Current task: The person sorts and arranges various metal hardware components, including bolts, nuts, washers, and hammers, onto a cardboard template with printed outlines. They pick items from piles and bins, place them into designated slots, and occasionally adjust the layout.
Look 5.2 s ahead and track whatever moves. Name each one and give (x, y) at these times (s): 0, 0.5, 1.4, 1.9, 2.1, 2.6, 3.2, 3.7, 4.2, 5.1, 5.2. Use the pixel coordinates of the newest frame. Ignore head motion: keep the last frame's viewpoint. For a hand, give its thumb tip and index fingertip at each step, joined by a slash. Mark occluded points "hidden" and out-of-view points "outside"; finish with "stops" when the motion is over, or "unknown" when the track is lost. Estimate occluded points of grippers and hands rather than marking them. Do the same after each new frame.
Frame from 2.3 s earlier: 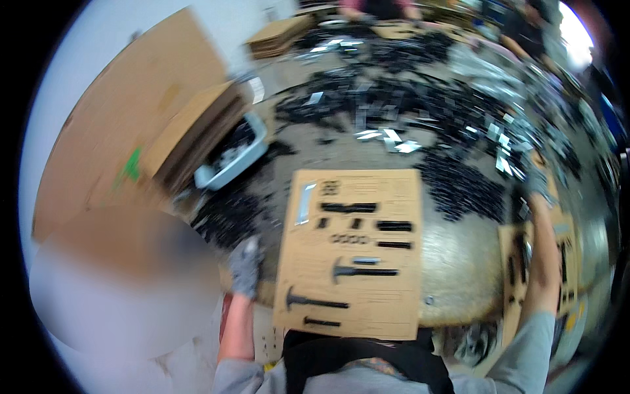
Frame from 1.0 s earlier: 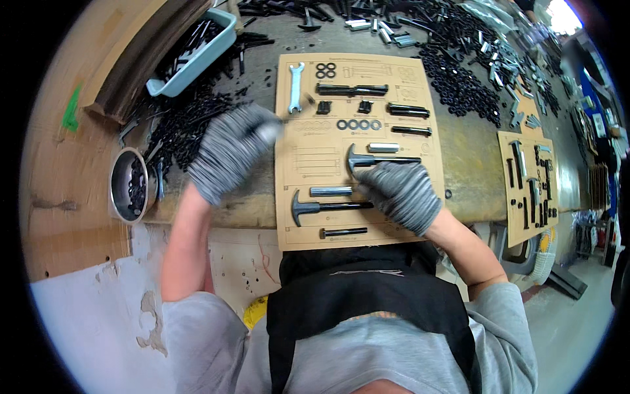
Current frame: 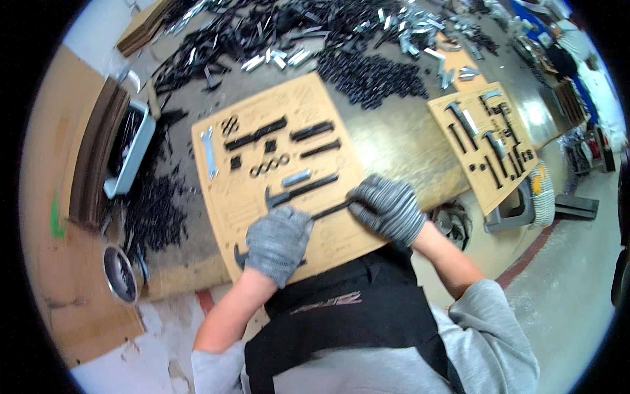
small bunch of black lock nuts: hidden hidden hidden hidden (368, 111) (343, 103) (314, 96) (305, 93) stops
left hand: (310, 224)/(302, 222) (331, 175)/(325, 165) (353, 111)/(352, 103) (292, 100)/(286, 98) (293, 100)/(287, 95) (289, 108)/(293, 93) (302, 107)/(293, 93) (300, 108)/(291, 92) (283, 102)/(276, 85) (183, 224)/(180, 216) (182, 226)/(180, 218)
right hand: (356, 206)/(357, 195) (382, 113)/(384, 106) (367, 116)/(375, 110) (358, 107)/(364, 105) (368, 113)/(372, 108) (356, 111)/(361, 106) (320, 88)/(321, 81) (311, 101)/(309, 88) (382, 82)/(377, 77) (357, 110)/(361, 109) (358, 104)/(363, 102)

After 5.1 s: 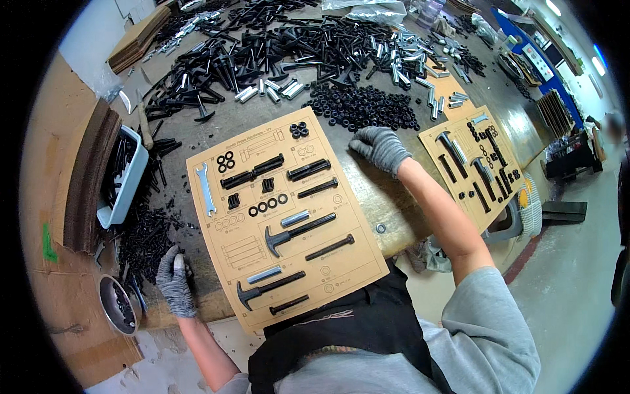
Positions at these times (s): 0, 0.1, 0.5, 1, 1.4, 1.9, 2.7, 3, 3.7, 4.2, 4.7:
pair of black lock nuts: hidden hidden (345, 150) (308, 150) stops
right hand: (353, 145)/(356, 143) (353, 139)/(358, 136) (350, 154)/(352, 144) (347, 125)/(343, 115) (369, 137)/(381, 134) (340, 190)/(349, 188) (318, 139)/(318, 129) (362, 137)/(368, 133) (329, 276)/(334, 265) (357, 133)/(362, 131) (338, 292)/(339, 283)

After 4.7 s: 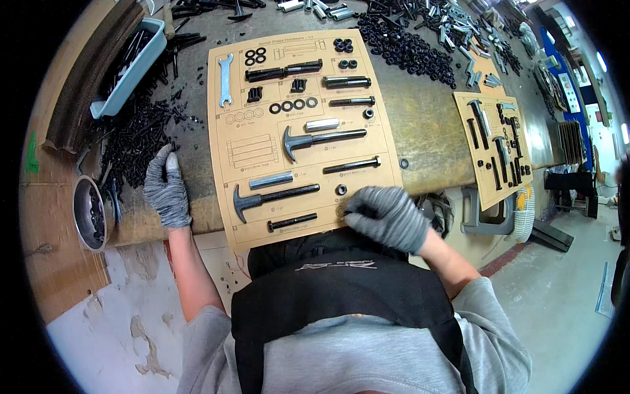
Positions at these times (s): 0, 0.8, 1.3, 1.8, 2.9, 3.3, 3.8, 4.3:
pair of black nuts: hidden hidden hidden hidden (376, 77) (384, 100) (401, 108) (387, 101)
pair of black nuts: hidden hidden hidden hidden hidden (394, 108) (410, 112) (396, 108)
left hand: (171, 156)/(168, 147) (170, 156)/(167, 149) (163, 158)/(160, 150) (395, 68)/(397, 56) (388, 81)/(391, 70) (400, 101)/(395, 97) (404, 103)/(406, 98) (391, 95)/(402, 91)
right hand: (350, 219)/(351, 209) (370, 120)/(372, 113) (417, 80)/(422, 71) (403, 77)/(411, 69) (407, 105)/(409, 97) (414, 113)/(417, 107) (417, 117)/(419, 105) (414, 112)/(416, 105)

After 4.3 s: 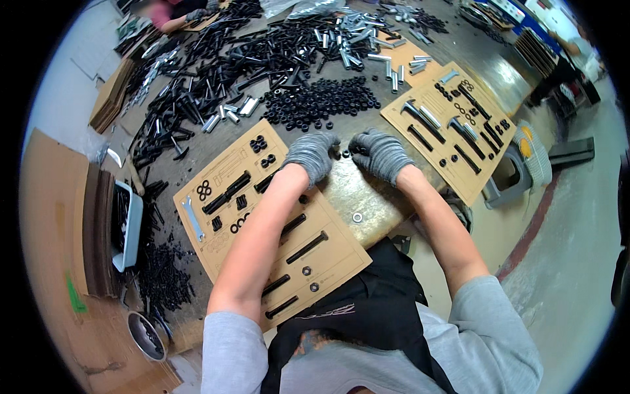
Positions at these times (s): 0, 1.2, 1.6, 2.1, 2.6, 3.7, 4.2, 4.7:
cardboard template with hardware laid out: (266, 224) (266, 224) (266, 224) (266, 224) (264, 225) (284, 211) (392, 137) (459, 116)
pair of black nuts: (335, 154) (226, 212) (233, 234) (227, 232) stops
pair of black nuts: (348, 154) hidden (243, 227) stops
left hand: (327, 154)/(337, 142) (211, 226)/(207, 216) (221, 245)/(216, 239) (207, 272)/(199, 263) (263, 339)/(259, 334) (238, 316)/(234, 307) (290, 201)/(283, 186) (379, 113)/(380, 104)
right hand: (356, 156)/(355, 147) (277, 189)/(276, 183) (235, 236)/(232, 228) (256, 141)/(252, 134) (274, 114)/(274, 111) (321, 131)/(321, 128) (461, 105)/(456, 100) (517, 121)/(514, 117)

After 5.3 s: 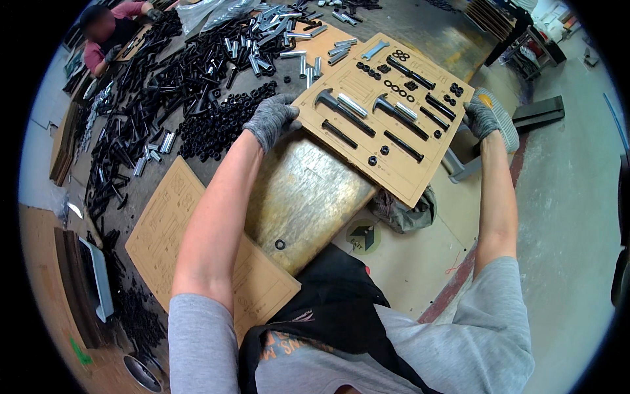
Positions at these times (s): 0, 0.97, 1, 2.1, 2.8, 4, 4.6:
medium black bolt: hidden hidden hidden hidden (183, 234) (160, 248) hidden
left hand: (298, 110)/(301, 101) (202, 245)/(203, 235) (198, 252)/(199, 244) (211, 264)/(210, 259) (210, 271)/(210, 265) (160, 255)/(157, 248) (168, 247)/(164, 236)
right hand: (465, 100)/(464, 97) (232, 126)/(229, 119) (221, 127)/(219, 120) (199, 98)/(200, 88) (174, 206)/(179, 199) (171, 247)/(169, 236) (198, 244)/(196, 232)

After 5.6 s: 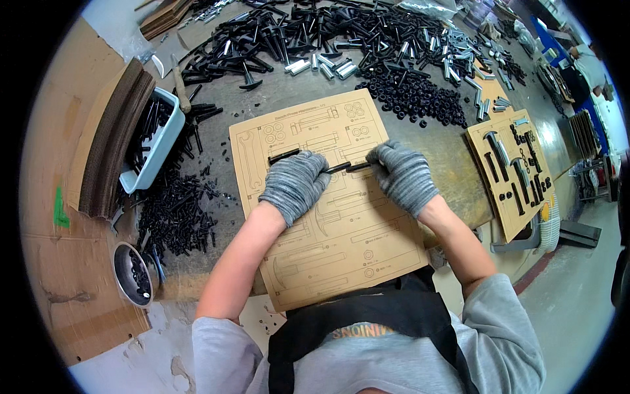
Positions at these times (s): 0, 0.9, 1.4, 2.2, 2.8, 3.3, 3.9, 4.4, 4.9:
medium black bolt: (283, 156) (290, 154) (292, 147) (297, 148) (285, 149) stops
medium black bolt: (337, 168) (292, 158) (293, 152) (299, 152) (288, 153) stops
medium black bolt: (358, 166) (325, 168) (316, 144) (316, 146) (322, 143) stops
medium black bolt: hidden (332, 162) (319, 140) (318, 141) (321, 137) stops
handful of small black screws: hidden hidden hidden hidden hidden (169, 215) (319, 210) stops
left hand: (326, 177)/(320, 171) (288, 166)/(280, 148) (292, 159)/(286, 147) (294, 155)/(290, 147) (193, 207)/(177, 204) (177, 209)/(178, 205) (293, 199)/(294, 188) (305, 180)/(303, 175) (305, 180)/(298, 170)
right hand: (379, 163)/(376, 158) (340, 167)/(340, 157) (323, 148)/(324, 137) (323, 146)/(322, 140) (358, 145)/(352, 133) (381, 145)/(378, 138) (337, 197)/(335, 182) (346, 166)/(347, 160) (332, 192)/(338, 185)

